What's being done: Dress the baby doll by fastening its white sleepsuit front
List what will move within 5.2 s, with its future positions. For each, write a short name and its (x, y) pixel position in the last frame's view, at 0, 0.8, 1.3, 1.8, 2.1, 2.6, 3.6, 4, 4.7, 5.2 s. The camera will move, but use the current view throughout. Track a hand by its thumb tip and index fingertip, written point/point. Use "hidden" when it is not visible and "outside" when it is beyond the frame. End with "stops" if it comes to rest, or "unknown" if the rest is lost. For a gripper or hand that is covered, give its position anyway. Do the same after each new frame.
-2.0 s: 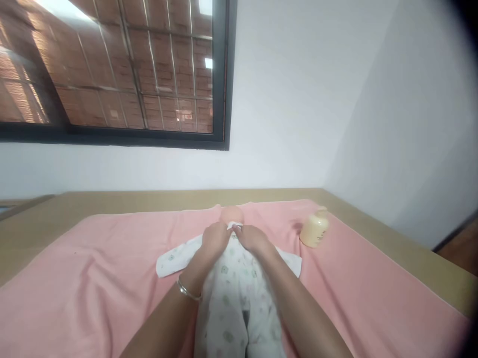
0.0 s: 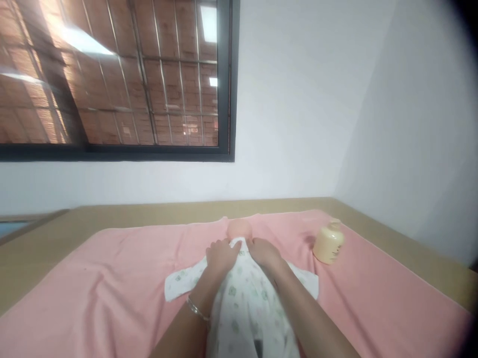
white patterned baby sleepsuit: (246, 295) (240, 289) (239, 292) (241, 292) (242, 293) (241, 293) (244, 293) (247, 295) (245, 291) (246, 307)
left hand: (238, 240)/(230, 246) (239, 240)/(235, 252) (236, 242)/(233, 253) (235, 242)/(231, 252) (234, 245)/(231, 253) (235, 243)/(233, 250) (235, 244)/(230, 252) (236, 244)/(232, 250) (233, 243)/(230, 249) (256, 320)/(270, 315)
right hand: (247, 236)/(249, 248) (241, 236)/(244, 249) (237, 240)/(243, 251) (240, 239)/(244, 251) (243, 239)/(243, 253) (241, 240)/(243, 253) (246, 239)/(248, 253) (247, 240)/(249, 252) (246, 239)/(249, 250) (253, 241)/(245, 226)

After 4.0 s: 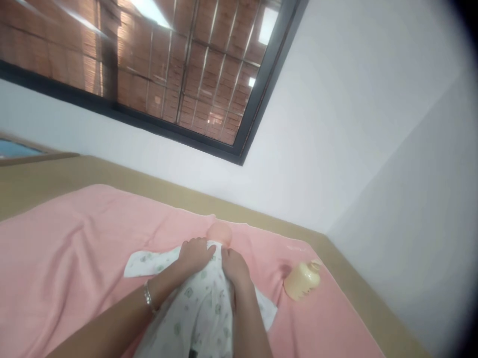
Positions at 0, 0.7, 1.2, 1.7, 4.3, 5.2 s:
white patterned baby sleepsuit: (205, 296) (205, 291) (198, 308) (190, 313) (197, 308) (201, 327)
left hand: (214, 244)/(208, 248) (211, 242)/(206, 246) (203, 324)/(218, 325) (203, 325)/(215, 330) (204, 341)/(214, 332) (196, 344)/(205, 338)
right hand: (225, 244)/(224, 256) (224, 244)/(224, 254) (229, 248)/(227, 231) (206, 258)/(208, 239) (215, 270)/(224, 249) (258, 300)/(262, 264)

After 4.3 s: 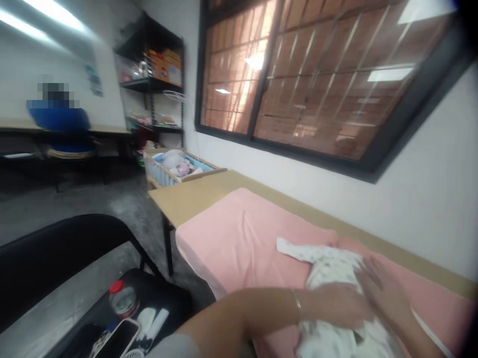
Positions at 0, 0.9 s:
white patterned baby sleepsuit: (344, 295) (366, 307)
right hand: (364, 273)/(368, 259) (457, 325)/(462, 292)

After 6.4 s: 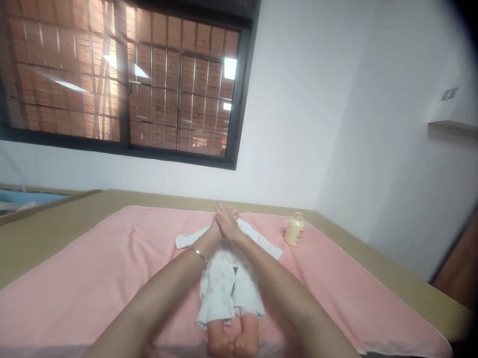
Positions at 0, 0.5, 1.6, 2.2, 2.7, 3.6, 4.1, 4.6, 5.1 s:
left hand: (238, 210)/(239, 207) (222, 235)/(224, 229) (221, 238)/(222, 230) (219, 238)/(221, 231) (219, 240)/(220, 232) stops
right hand: (215, 217)/(214, 207) (225, 235)/(219, 231) (229, 226)/(233, 220) (221, 234)/(224, 224) (220, 235)/(221, 225) (223, 237)/(226, 227) (223, 235)/(225, 226) (221, 238)/(221, 227) (224, 234)/(224, 224)

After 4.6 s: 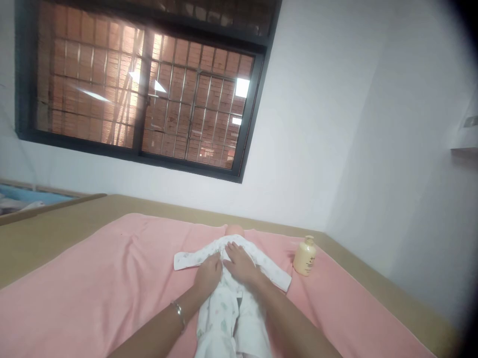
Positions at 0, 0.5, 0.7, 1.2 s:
right hand: (226, 258)/(226, 245) (229, 253)/(230, 242) (232, 245)/(238, 237) (235, 248)/(240, 239)

